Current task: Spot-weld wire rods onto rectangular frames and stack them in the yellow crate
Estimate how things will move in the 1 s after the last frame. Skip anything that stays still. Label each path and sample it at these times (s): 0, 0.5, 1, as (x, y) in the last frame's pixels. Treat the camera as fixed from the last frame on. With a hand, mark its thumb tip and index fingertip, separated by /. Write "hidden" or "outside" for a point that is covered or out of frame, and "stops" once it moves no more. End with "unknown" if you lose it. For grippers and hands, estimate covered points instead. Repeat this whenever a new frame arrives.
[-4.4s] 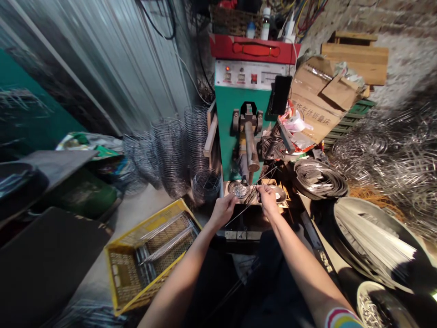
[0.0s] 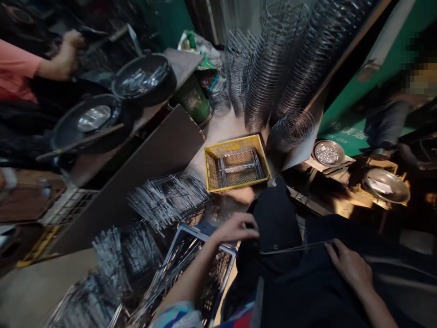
rectangular wire frame: (294, 248) (307, 250) (325, 232)
left hand: (257, 229)/(255, 228) (291, 230)/(279, 233) (330, 203)/(326, 203)
right hand: (326, 243)/(329, 247) outside outside

